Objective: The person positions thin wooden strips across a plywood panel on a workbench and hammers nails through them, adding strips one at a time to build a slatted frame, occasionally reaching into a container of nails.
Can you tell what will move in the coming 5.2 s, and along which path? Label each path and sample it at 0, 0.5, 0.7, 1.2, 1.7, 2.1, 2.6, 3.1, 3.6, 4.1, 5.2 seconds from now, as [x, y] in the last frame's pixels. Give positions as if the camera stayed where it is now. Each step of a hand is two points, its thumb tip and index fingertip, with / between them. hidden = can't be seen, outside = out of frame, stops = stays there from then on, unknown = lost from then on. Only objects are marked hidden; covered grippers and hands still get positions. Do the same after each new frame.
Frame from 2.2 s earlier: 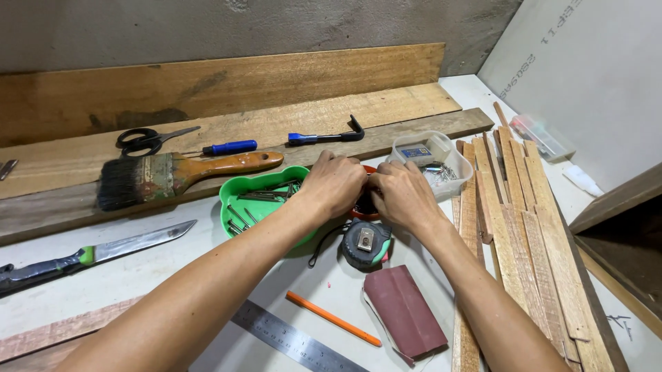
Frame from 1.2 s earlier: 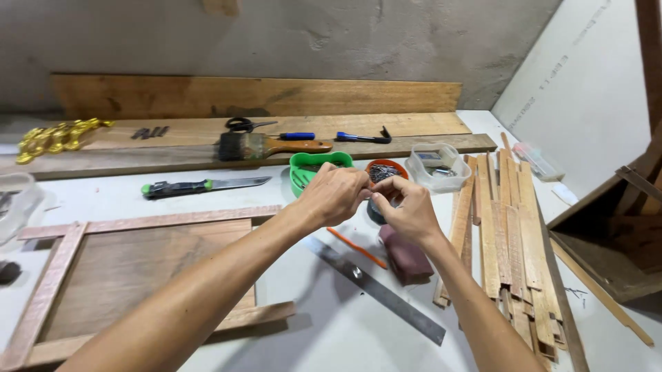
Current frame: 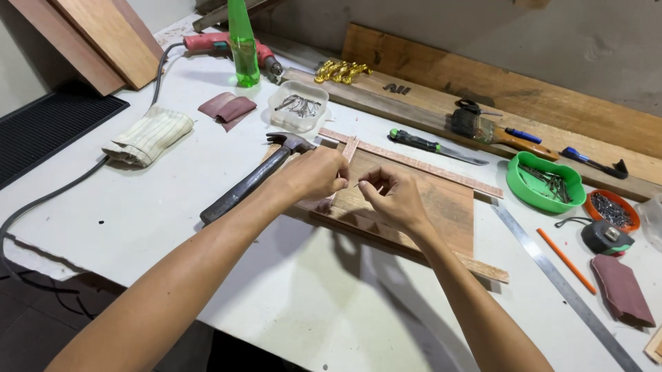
claw hammer with black handle: [257, 178] [257, 178] [257, 178] [257, 178] [276, 159] [271, 149] [266, 159] [265, 163] [255, 181] stops
small metal nail: [357, 185] [325, 203] [325, 203] [323, 205] hidden hidden hidden [323, 206] [332, 211] hidden [322, 205]
left hand: [345, 185]/[342, 180] [320, 197]/[311, 190] [323, 201]/[311, 193] [322, 204]/[309, 198] [288, 160]/[279, 156] [277, 163]/[265, 152] [279, 157]/[270, 148] [304, 172]/[297, 158] [311, 197]/[303, 183] [314, 196]/[306, 181] [309, 189]/[295, 182]
right hand: [363, 186]/[363, 184] [334, 206]/[333, 205] [334, 205]/[334, 205] [331, 209]/[331, 207] [322, 164]/[318, 157] [296, 159]/[295, 149] [306, 163]/[304, 153] [344, 203]/[345, 192] [339, 209]/[334, 202] [335, 209]/[331, 207] [329, 209]/[324, 204]

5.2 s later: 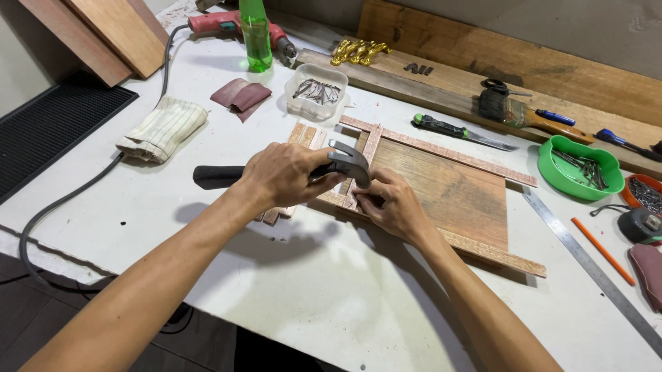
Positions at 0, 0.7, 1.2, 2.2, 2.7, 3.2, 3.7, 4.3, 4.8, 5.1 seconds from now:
claw hammer with black handle: [284, 173] [280, 185] [280, 185] [285, 159] [248, 193] stops
left hand: [341, 181]/[324, 173] [340, 201]/[334, 186] [342, 199]/[322, 189] [297, 167]/[282, 158] [355, 185]/[343, 180] [352, 208]/[341, 196] [350, 213]/[344, 198] [370, 162]/[357, 154] [371, 133]/[364, 115] [374, 134]/[364, 117]
right hand: [359, 200]/[354, 195] [360, 199]/[357, 199] [361, 199]/[357, 198] [330, 164]/[319, 157] [372, 185]/[371, 184] [370, 214]/[373, 204] [369, 217]/[373, 206] [378, 180]/[383, 163] [378, 135]/[381, 119] [381, 126]/[378, 111]

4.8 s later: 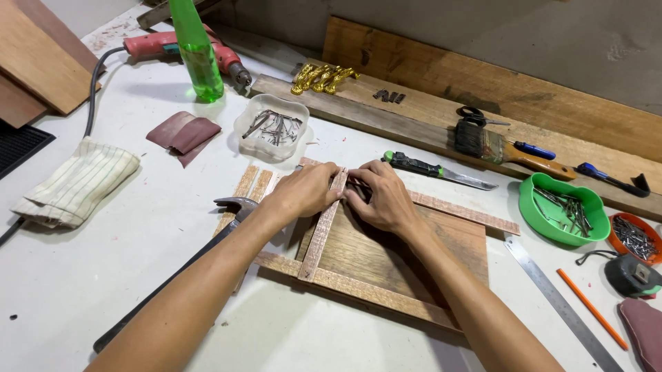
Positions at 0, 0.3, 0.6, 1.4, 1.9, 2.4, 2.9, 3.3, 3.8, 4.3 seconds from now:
claw hammer with black handle: [197, 258] [197, 258] [197, 258] [197, 258] [197, 258] [197, 258] [214, 259] [206, 261] [180, 262] [183, 256]
pale thin wooden strip: [274, 184] [274, 184] [274, 184] [274, 184] [274, 184] [274, 184] [274, 184] [274, 184] [264, 235] [310, 249]
left hand: [340, 195]/[333, 171] [344, 196]/[333, 173] [345, 196]/[333, 174] [342, 200]/[332, 199] [391, 322]/[390, 304] [394, 323]/[384, 298] [259, 243]/[252, 223] [244, 219]/[240, 203] [216, 198]/[205, 188] [308, 246]/[311, 222]
right hand: [349, 195]/[353, 174] [353, 181]/[349, 163] [353, 183]/[346, 169] [379, 221]/[378, 211] [423, 327]/[430, 310] [412, 327]/[422, 305] [298, 235]/[286, 217] [278, 204]/[259, 195] [281, 194]/[255, 192] [329, 206]/[312, 201]

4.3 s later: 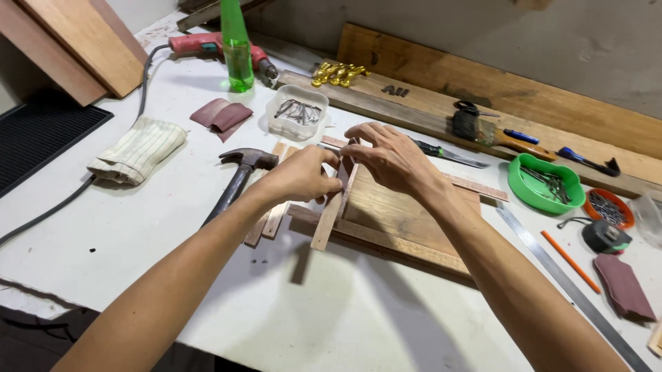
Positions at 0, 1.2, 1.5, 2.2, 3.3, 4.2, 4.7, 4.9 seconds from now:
pale thin wooden strip: [333, 202] [411, 209] stops
left hand: [338, 186]/[338, 171] [424, 204]/[420, 188] [426, 203]/[419, 186] [426, 209]/[417, 183] [424, 220]/[417, 209] [415, 263]/[413, 241] stops
right hand: [354, 155]/[340, 151] [434, 216]/[433, 199] [435, 216]/[432, 196] [434, 215]/[429, 199] [436, 222]/[437, 209] [435, 267]/[441, 258] stops

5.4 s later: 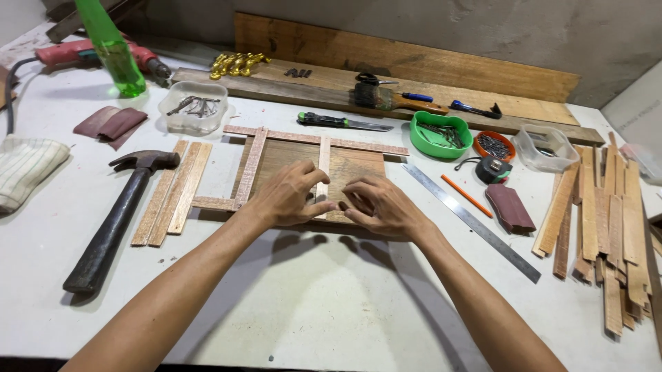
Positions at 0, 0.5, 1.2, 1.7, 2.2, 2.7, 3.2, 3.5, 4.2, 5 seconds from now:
small metal nail: hidden hidden hidden hidden hidden hidden [485, 139] [432, 153] [342, 162] [324, 127]
left hand: [335, 210]/[323, 185] [432, 220]/[436, 199] [482, 162]/[488, 152] [484, 125]/[481, 127] [488, 127]/[483, 132] [504, 125]/[506, 123] [471, 142]/[468, 140] [420, 155]/[414, 154] [340, 171]/[337, 166] [320, 156]/[313, 132]
right hand: [347, 213]/[349, 193] [466, 232]/[466, 205] [535, 171]/[536, 157] [505, 138]/[506, 135] [503, 134]/[505, 133] [513, 131]/[520, 126] [481, 148]/[486, 143] [434, 161]/[437, 157] [348, 164]/[345, 162] [328, 128]/[329, 129]

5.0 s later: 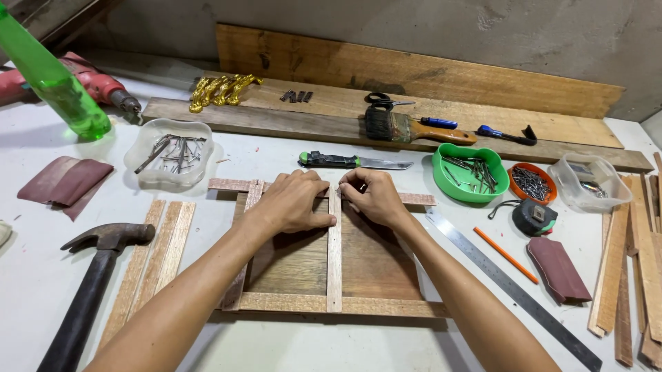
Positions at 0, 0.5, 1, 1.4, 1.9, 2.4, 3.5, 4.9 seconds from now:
claw hammer with black handle: [88, 295] [88, 295] [88, 295] [88, 295] [88, 295] [88, 295] [46, 328] [240, 196]
left hand: [332, 225]/[322, 189] [331, 226]/[321, 192] [336, 224]/[331, 186] [337, 223]/[332, 189] [336, 214]/[332, 180] [190, 265]/[183, 235] [64, 305]/[52, 296] [295, 196]/[273, 183]
right hand: [342, 185]/[343, 184] [339, 186]/[339, 185] [339, 188]/[340, 187] [339, 190]/[339, 189] [345, 192]/[344, 185] [255, 209]/[250, 202] [116, 245]/[94, 228] [345, 223]/[351, 187]

